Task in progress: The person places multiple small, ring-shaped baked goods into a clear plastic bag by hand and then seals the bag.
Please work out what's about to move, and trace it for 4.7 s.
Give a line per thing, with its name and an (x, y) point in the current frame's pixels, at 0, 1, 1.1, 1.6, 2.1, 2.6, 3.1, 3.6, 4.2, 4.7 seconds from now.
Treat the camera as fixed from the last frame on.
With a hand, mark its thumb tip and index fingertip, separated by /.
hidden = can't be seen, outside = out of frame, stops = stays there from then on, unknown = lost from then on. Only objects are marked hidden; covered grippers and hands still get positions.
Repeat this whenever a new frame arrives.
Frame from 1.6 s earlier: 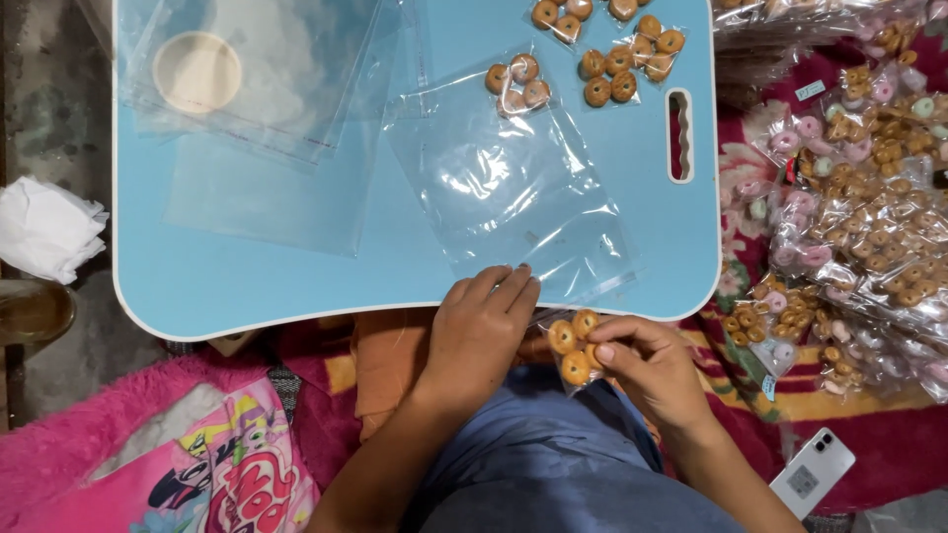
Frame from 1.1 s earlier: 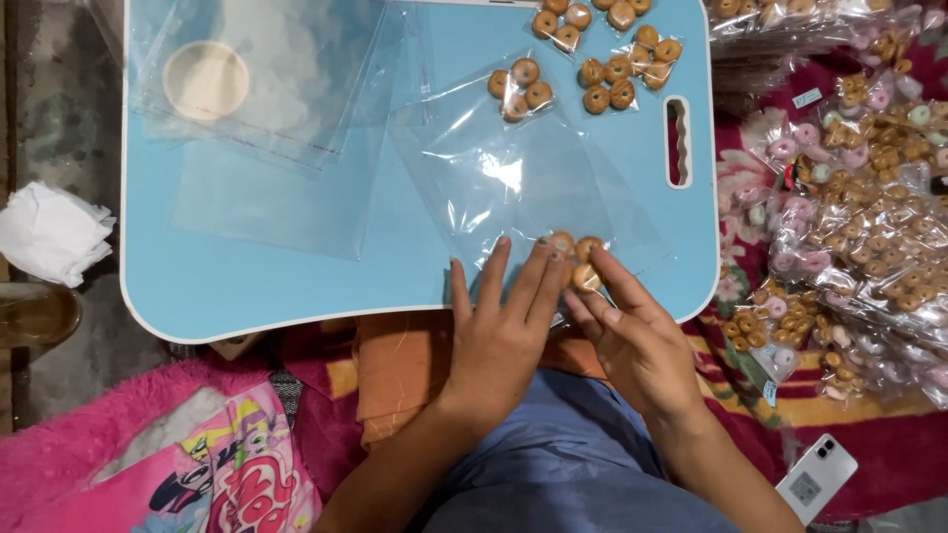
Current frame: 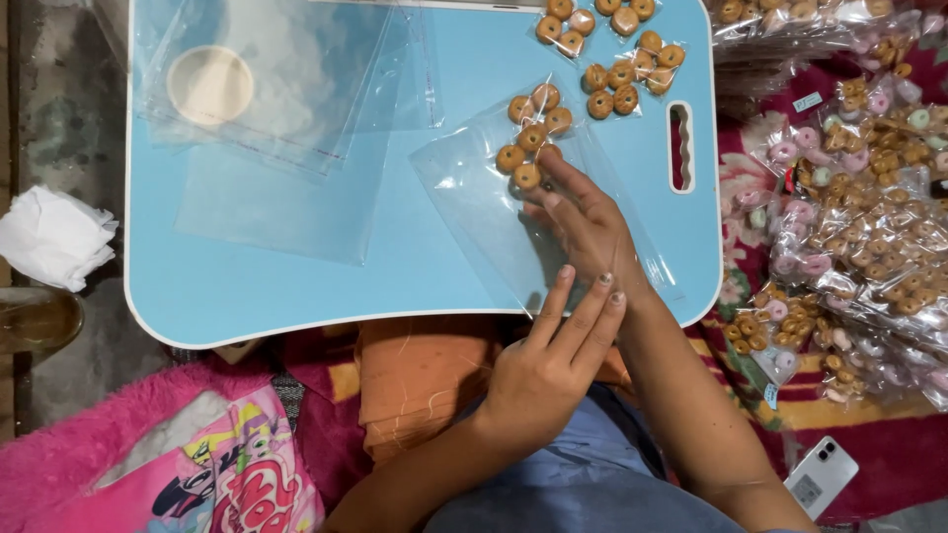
large clear plastic bag: (541, 219) (557, 226) (555, 223) (558, 227) (566, 236) (544, 228) (540, 236) (546, 206) (539, 198) (543, 197)
small packet of ring biscuits: (526, 157) (542, 146) (543, 144) (547, 143) (546, 128) stops
small packet of ring biscuits: (610, 89) (610, 89) (610, 89) (610, 89) (610, 89) (610, 89) (625, 153) (678, 323) (592, 360) (584, 250)
left hand: (585, 319)/(621, 296) (597, 339)/(632, 313) (599, 340)/(631, 311) (586, 346)/(635, 326) (573, 233)/(531, 157) (537, 227)/(496, 158) (532, 229)/(492, 160) (564, 223)/(549, 135) (537, 296)/(535, 299) (571, 295)/(572, 309)
right hand: (545, 193)/(542, 154) (587, 200)/(592, 156) (590, 209)/(589, 168) (581, 198)/(581, 159) (587, 216)/(586, 176) (669, 377)/(619, 365) (635, 204)/(622, 160) (675, 339)/(685, 337) (622, 349)/(618, 314) (609, 282)/(605, 233)

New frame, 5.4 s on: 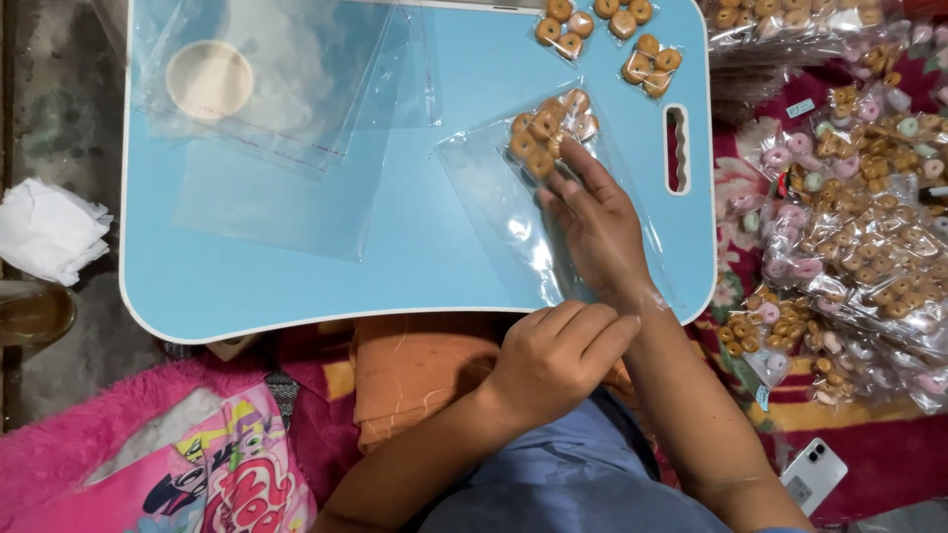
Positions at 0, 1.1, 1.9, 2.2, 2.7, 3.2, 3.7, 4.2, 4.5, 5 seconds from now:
large clear plastic bag: (551, 215) (570, 233) (561, 223) (562, 220) (562, 219) (554, 210) (541, 208) (549, 204) (552, 193) (552, 194)
small packet of ring biscuits: (650, 65) (650, 65) (650, 65) (650, 65) (650, 65) (656, 160) (663, 264) (576, 331) (576, 266) (587, 289)
left hand: (625, 327)/(632, 325) (559, 247)/(509, 180) (555, 256)/(514, 185) (549, 245)/(521, 183) (549, 236)/(528, 181) (539, 260)/(538, 224) (533, 310)/(529, 309) (561, 304)/(558, 297) (574, 285)/(571, 282) (577, 300)/(574, 295)
right hand: (568, 189)/(565, 150) (592, 330)/(568, 267) (575, 204)/(546, 174) (574, 207)/(544, 170) (642, 128)/(627, 101) (667, 173)/(667, 150) (666, 267)/(680, 249) (604, 344)/(586, 316) (600, 299)/(592, 253) (615, 319)/(605, 279)

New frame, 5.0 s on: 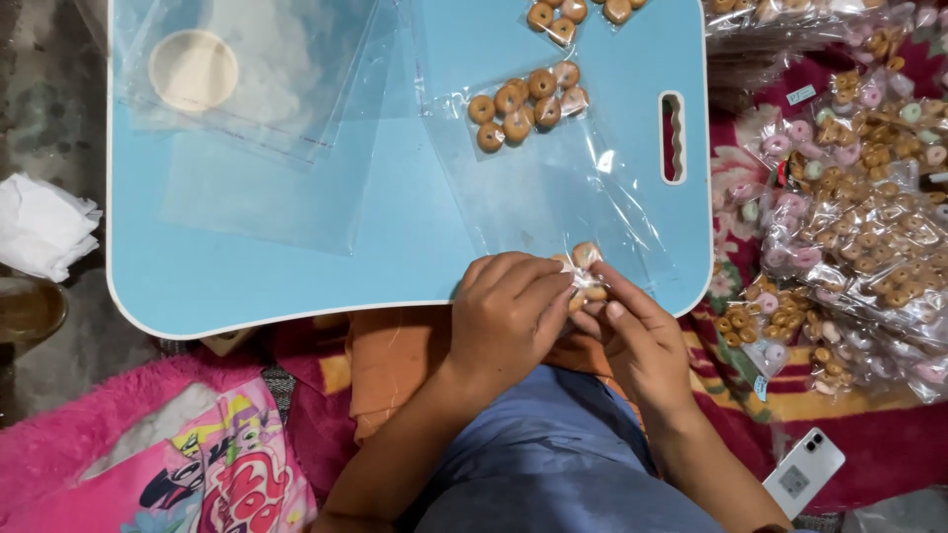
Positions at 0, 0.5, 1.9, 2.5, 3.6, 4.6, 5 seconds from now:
large clear plastic bag: (545, 181) (546, 202) (550, 216) (558, 218) (560, 213) (527, 171) (526, 163)
small packet of ring biscuits: (582, 278) (524, 193) (474, 151) hidden (478, 56) stops
small packet of ring biscuits: (555, 16) (555, 16) (555, 16) (555, 16) (555, 16) (620, 249) (610, 340)
small packet of ring biscuits: (618, 6) (618, 6) (618, 6) (618, 6) (618, 6) (677, 222) (682, 222)
left hand: (571, 289)/(568, 284) (598, 316)/(602, 309) (519, 251)/(471, 171) (506, 153)/(514, 103) (576, 204)/(579, 124) (545, 156)/(569, 67) (515, 297)/(536, 222)
right hand: (610, 308)/(601, 268) (561, 217)/(554, 184) (512, 198)/(499, 149) (527, 217)/(520, 201) (665, 358)/(623, 318) (606, 314)/(606, 261) (618, 348)/(619, 331)

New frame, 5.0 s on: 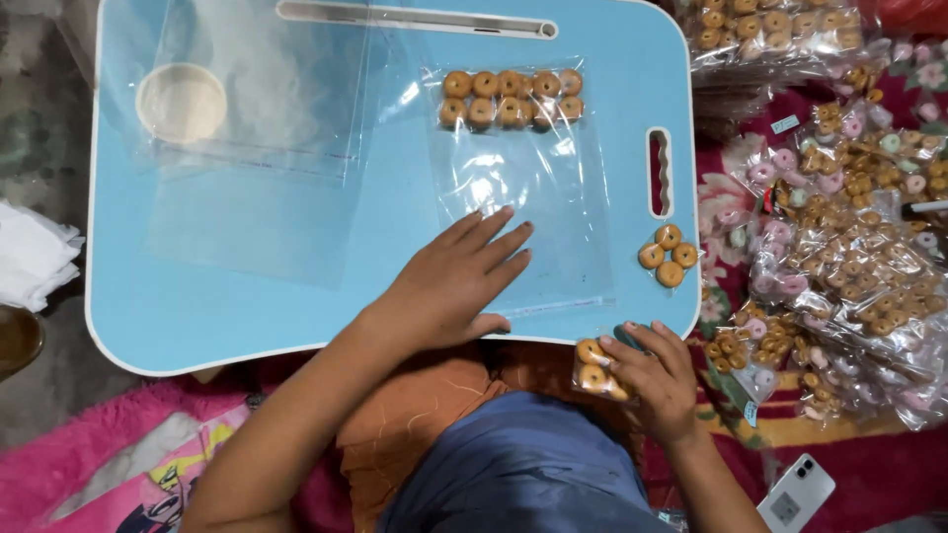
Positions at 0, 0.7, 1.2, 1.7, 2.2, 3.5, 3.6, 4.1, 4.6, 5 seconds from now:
large clear plastic bag: (518, 190) (520, 187) (525, 185) (522, 189) (521, 190) (529, 193) (531, 192) (522, 188) (538, 200) (546, 202)
small packet of ring biscuits: (603, 369) (564, 383) (545, 358) (551, 324) (553, 336) (582, 158) stops
small packet of ring biscuits: (668, 256) (668, 256) (668, 256) (668, 256) (668, 256) (668, 256) (668, 256) (653, 283) (575, 320) (560, 252)
left hand: (507, 323)/(529, 248) (479, 290)/(489, 265) (473, 274)/(477, 266) (487, 290)/(503, 267) (506, 280)/(507, 280) (522, 292)/(503, 235) (521, 292)/(501, 235) (511, 280)/(515, 260) (553, 285)/(554, 266) (579, 289)/(579, 278)
right hand: (611, 376)/(612, 359) (590, 397)/(594, 385) (570, 372)/(567, 377) (566, 344)/(562, 352) (569, 365)/(569, 362) (538, 259)/(557, 200) (546, 297)/(546, 244) (610, 355)/(646, 296) (583, 338)/(584, 330) (560, 293)/(556, 288)

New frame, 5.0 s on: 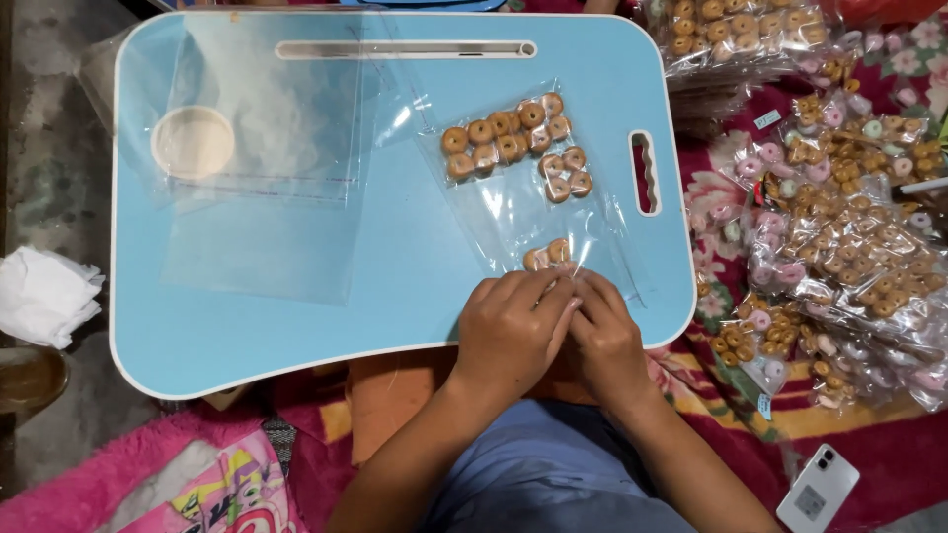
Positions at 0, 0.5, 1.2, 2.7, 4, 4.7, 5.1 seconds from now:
small packet of ring biscuits: (550, 261) (540, 209) (545, 180) (537, 185) stops
small packet of ring biscuits: hidden hidden hidden (737, 327) (623, 354) (568, 296) (554, 262)
left hand: (570, 294)/(570, 283) (587, 309)/(575, 286) (534, 299)/(495, 240) (488, 282)/(472, 225) (519, 306)/(520, 296) (546, 310)/(549, 301) (540, 308)/(542, 297)
right hand: (554, 300)/(550, 295) (528, 258)/(525, 215) (515, 273)/(534, 213) (723, 333)/(732, 328) (648, 346)/(677, 278) (580, 317)/(574, 281) (574, 284)/(545, 257)

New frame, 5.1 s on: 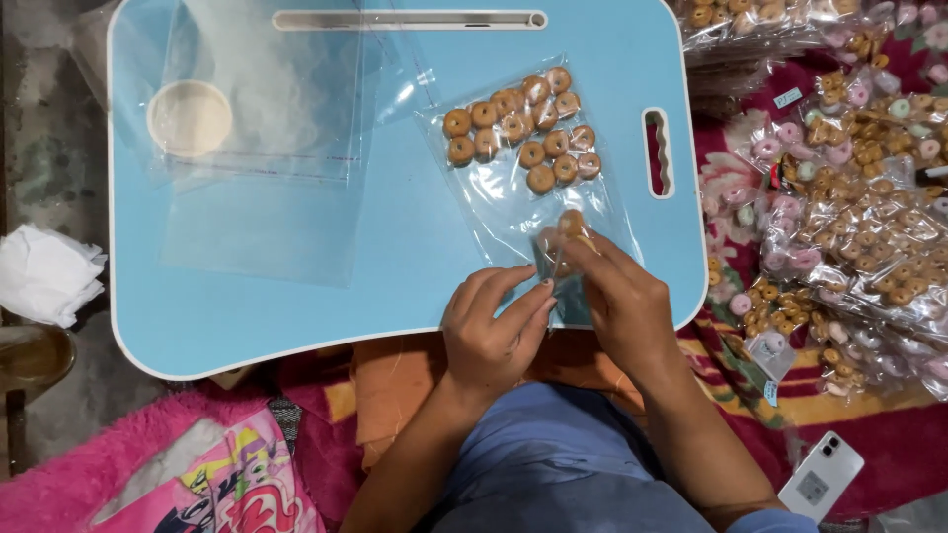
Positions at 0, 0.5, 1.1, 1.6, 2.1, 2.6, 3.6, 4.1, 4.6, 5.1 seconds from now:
small packet of ring biscuits: (563, 246) (532, 237) (522, 196) (521, 189) (528, 180) stops
small packet of ring biscuits: hidden hidden hidden hidden hidden hidden (758, 279) (659, 315) (560, 249) (504, 197)
left hand: (548, 293)/(551, 282) (555, 298)/(558, 294) (544, 285)/(501, 218) (530, 262)/(489, 211) (490, 228)/(492, 192) (489, 224)/(491, 184) (537, 327)/(534, 302) (533, 297)/(535, 294) (564, 303)/(563, 301) (563, 300)/(564, 300)
right hand: (583, 269)/(554, 241) (545, 273)/(524, 242) (539, 271)/(536, 224) (525, 270)/(541, 207) (709, 506)/(653, 513) (805, 456)/(792, 431) (750, 279)/(766, 271) (673, 319)/(687, 289) (582, 297)/(553, 259) (521, 237)/(510, 202)

